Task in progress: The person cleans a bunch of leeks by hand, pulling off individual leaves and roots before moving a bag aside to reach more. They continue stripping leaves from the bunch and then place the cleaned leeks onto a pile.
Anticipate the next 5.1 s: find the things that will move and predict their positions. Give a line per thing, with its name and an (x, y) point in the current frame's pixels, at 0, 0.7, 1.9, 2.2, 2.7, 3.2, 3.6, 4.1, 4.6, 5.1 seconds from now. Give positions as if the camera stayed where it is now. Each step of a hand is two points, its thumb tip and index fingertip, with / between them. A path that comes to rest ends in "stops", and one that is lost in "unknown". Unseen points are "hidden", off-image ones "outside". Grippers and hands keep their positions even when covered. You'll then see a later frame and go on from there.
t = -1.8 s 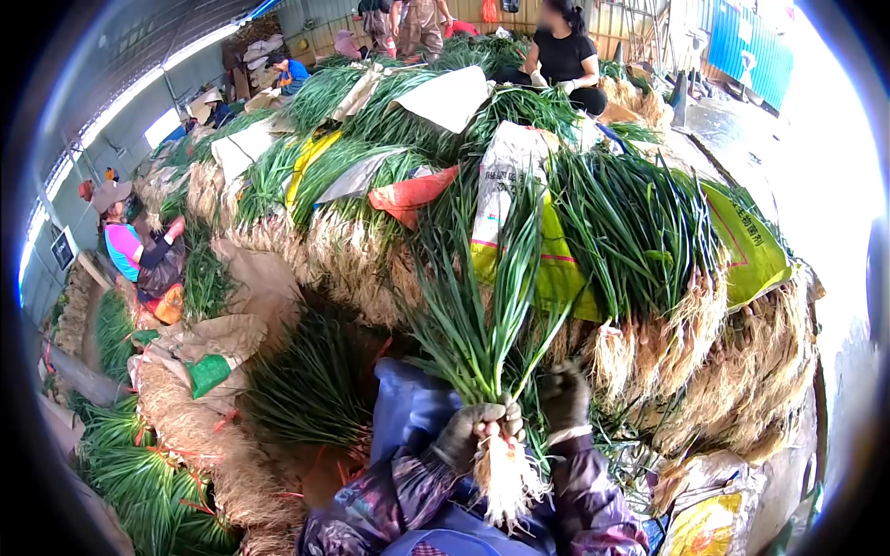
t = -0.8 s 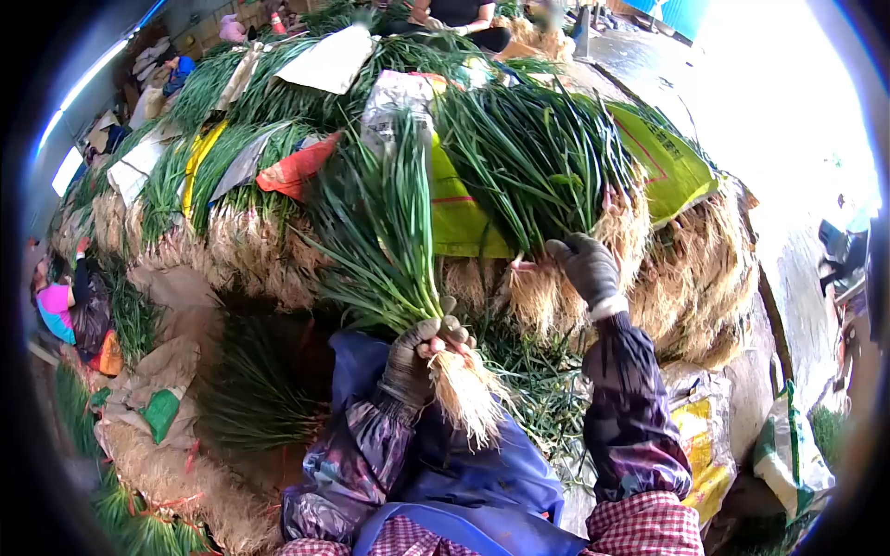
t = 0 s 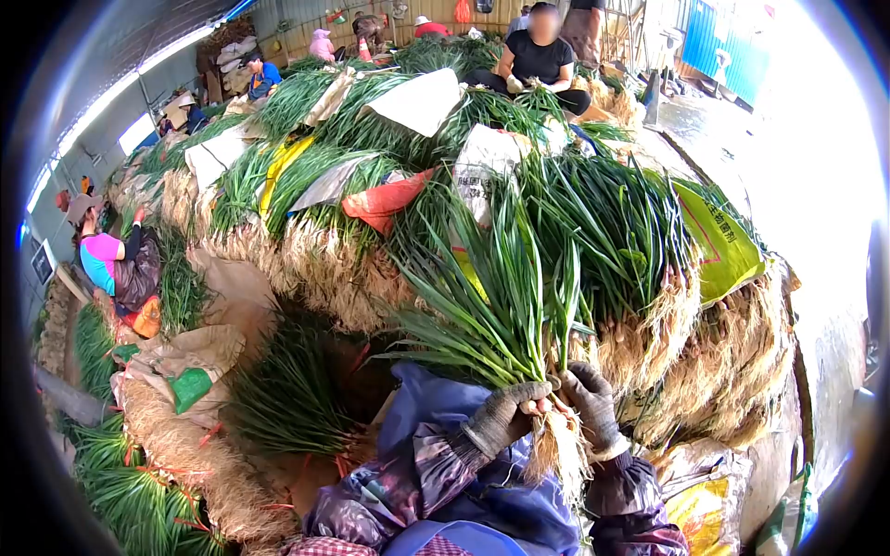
large bunch of leeks: (517, 347) (508, 374) (483, 388) (485, 390) (509, 383) (481, 375) (488, 362) (486, 367) stops
left hand: (540, 386)/(536, 402) (517, 417)/(529, 421) (488, 423)/(495, 421) (479, 418)/(498, 406) (514, 417)/(524, 424) (471, 417)/(499, 389) (494, 400)/(510, 384) (493, 403)/(509, 404) (500, 401)/(508, 409) (504, 411)/(514, 406)
right hand: (565, 376)/(562, 369) (543, 408)/(535, 407) (590, 359)/(584, 363) (523, 443)/(515, 424) (571, 378)/(567, 378) (557, 401)/(566, 403) (600, 312)/(599, 312) (619, 293)/(607, 296) (534, 372)/(537, 367) (539, 378)/(539, 375)

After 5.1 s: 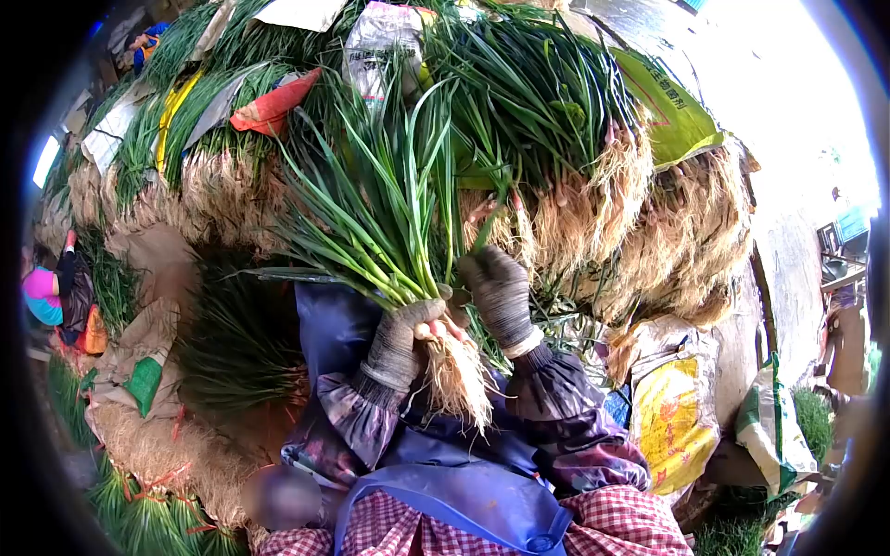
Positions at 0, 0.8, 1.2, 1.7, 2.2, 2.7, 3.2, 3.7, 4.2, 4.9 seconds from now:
large bunch of leeks: (400, 261) (415, 252) (417, 260) (413, 263) (414, 265) (408, 260) (406, 256) (409, 259) (403, 256) (398, 232)
left hand: (434, 306)/(446, 298) (434, 292)/(454, 283) (449, 301)/(460, 306) (420, 304)/(428, 325) (427, 308)/(438, 323) (403, 300)/(432, 289) (420, 289)/(431, 303) (418, 296)/(452, 294) (403, 297)/(437, 285) (428, 298)/(433, 313)
right hand: (470, 258)/(469, 255) (487, 288)/(492, 288) (458, 261)/(462, 269) (467, 293)/(467, 256) (485, 274)/(485, 264) (504, 319)/(508, 314) (496, 282)/(499, 281) (465, 230)/(448, 245) (430, 239)/(447, 226) (464, 240)/(456, 246)

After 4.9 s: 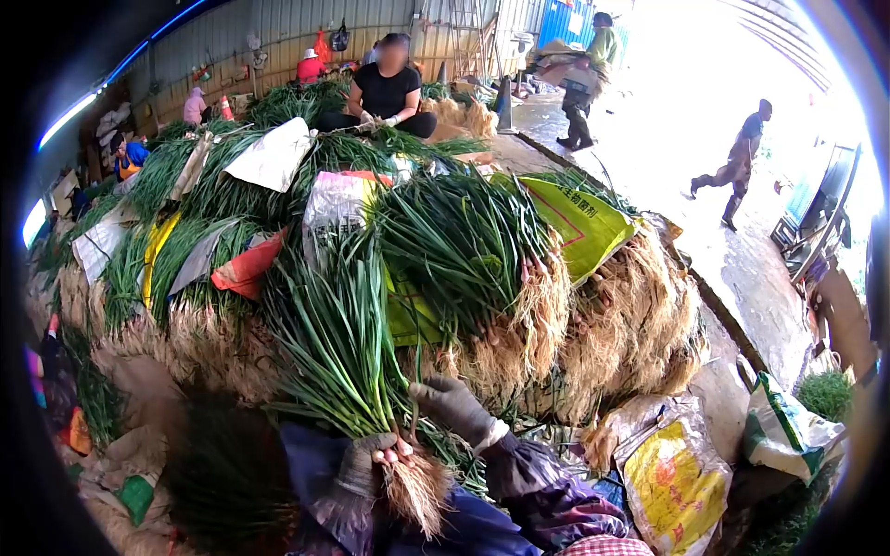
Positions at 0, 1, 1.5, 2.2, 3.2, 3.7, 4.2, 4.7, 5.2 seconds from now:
large bunch of leeks: (362, 389) (321, 398) (346, 401) (379, 386) (385, 379) (411, 371) (407, 376) (396, 381) (391, 389)
left hand: (391, 436)/(397, 447) (289, 426)/(324, 407) (344, 450)/(368, 436) (394, 411)/(404, 417) (394, 408)/(415, 410) (432, 394)/(441, 397) (409, 399)/(414, 411) (402, 404)/(421, 408) (388, 415)/(419, 411)
right hand: (412, 390)/(409, 394) (437, 462)/(442, 457) (412, 362)/(421, 354) (432, 386)/(435, 384) (497, 308)/(503, 309) (469, 353)/(466, 356) (493, 361)/(506, 359) (428, 372)/(418, 364) (450, 398)/(457, 390)

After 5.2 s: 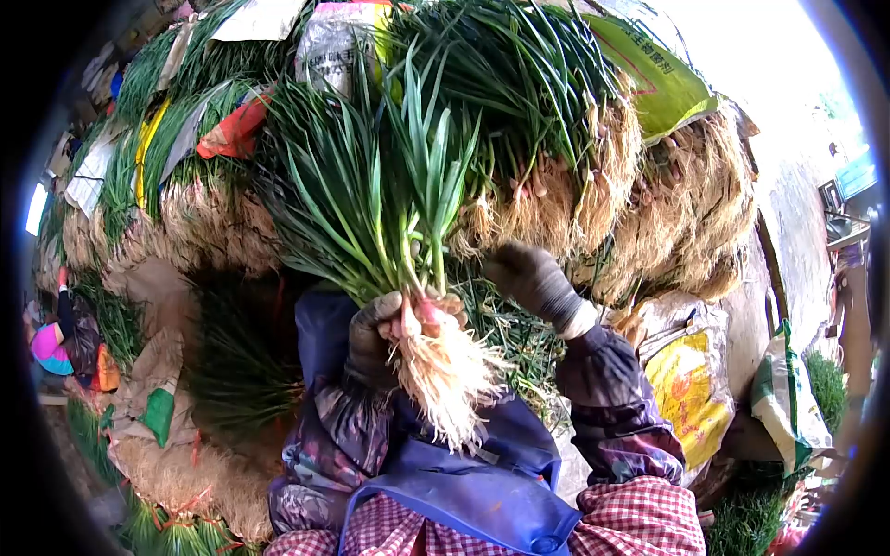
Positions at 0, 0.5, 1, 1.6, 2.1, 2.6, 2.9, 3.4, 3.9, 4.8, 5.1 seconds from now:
large bunch of leeks: (396, 257) (395, 258) (395, 249) (393, 254) (401, 251) (442, 200) (412, 200) (195, 294) (226, 403) (218, 369) (205, 358)
left hand: (389, 295)/(434, 288) (395, 298)/(412, 311) (387, 294)/(436, 270) (394, 295)/(417, 302) (376, 300)/(409, 312) (329, 316)/(344, 312) (220, 379)/(230, 372) (140, 393)/(147, 376) (288, 396)/(296, 393) (295, 406)/(298, 409) (244, 362)/(244, 359)
right hand: (479, 268)/(488, 256) (469, 275)/(464, 276) (522, 164)/(542, 162) (453, 231)/(451, 235) (496, 319)/(495, 284) (395, 316)/(409, 261) (305, 347)/(313, 287) (187, 409)/(183, 379) (281, 385)/(285, 377) (500, 341)/(507, 301) (560, 184)/(580, 174)

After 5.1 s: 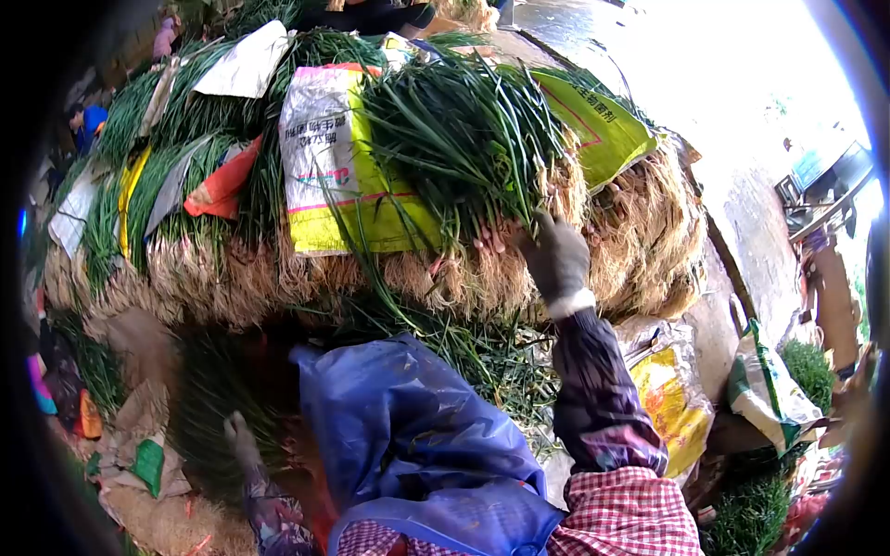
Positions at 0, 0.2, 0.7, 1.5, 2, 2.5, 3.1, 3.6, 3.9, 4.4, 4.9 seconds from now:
small bunch of leeks: hidden hidden hidden (476, 235) (404, 239) (424, 250) (441, 276) (434, 289) (436, 301) (401, 257) (440, 255)
left hand: (239, 414)/(238, 411) (286, 328)/(284, 312) (474, 251)/(483, 254) (484, 281)/(501, 315) (436, 263)/(461, 294) (458, 261)/(474, 258) (460, 287)/(478, 307) (453, 300)/(461, 317) (455, 320)/(462, 336) (440, 280)/(442, 328) (450, 278)/(465, 292)
right hand: (516, 241)/(533, 231) (494, 227)/(506, 227) (518, 193)/(528, 200) (483, 255)/(466, 262) (527, 207)/(547, 199) (518, 206)/(521, 211) (485, 245)/(490, 247) (471, 285)/(465, 274) (476, 298)/(485, 304) (545, 258)/(559, 250) (489, 283)/(496, 254)

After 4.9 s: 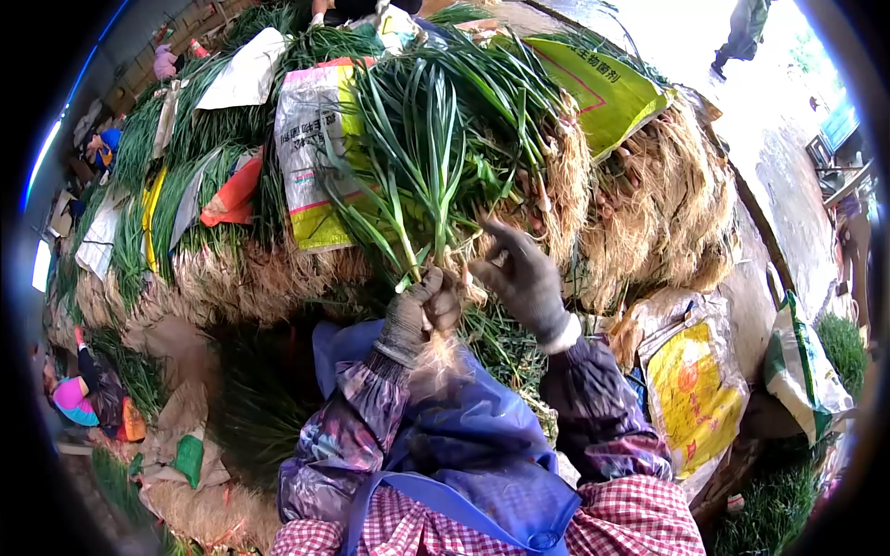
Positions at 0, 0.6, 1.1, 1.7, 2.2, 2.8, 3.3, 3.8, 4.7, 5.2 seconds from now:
small bunch of leeks: (421, 243) (391, 261) (381, 261) (391, 274) (388, 279) (384, 282) (341, 245) (405, 261) (384, 283) (349, 272)
left hand: (433, 266)/(450, 279) (390, 289)/(414, 309) (404, 293)/(413, 285) (424, 321)/(415, 304) (406, 326)/(406, 309) (398, 331)/(402, 315) (347, 295)/(362, 249) (443, 299)/(440, 287) (420, 330)/(412, 321) (358, 331)/(378, 336)
right hand: (467, 270)/(475, 238) (430, 279)/(432, 280) (464, 302)/(472, 289) (433, 282)/(443, 276) (480, 343)/(484, 343) (461, 336)/(456, 314) (526, 267)/(537, 254) (467, 290)/(471, 256) (481, 382)/(475, 374) (479, 365)/(469, 349)

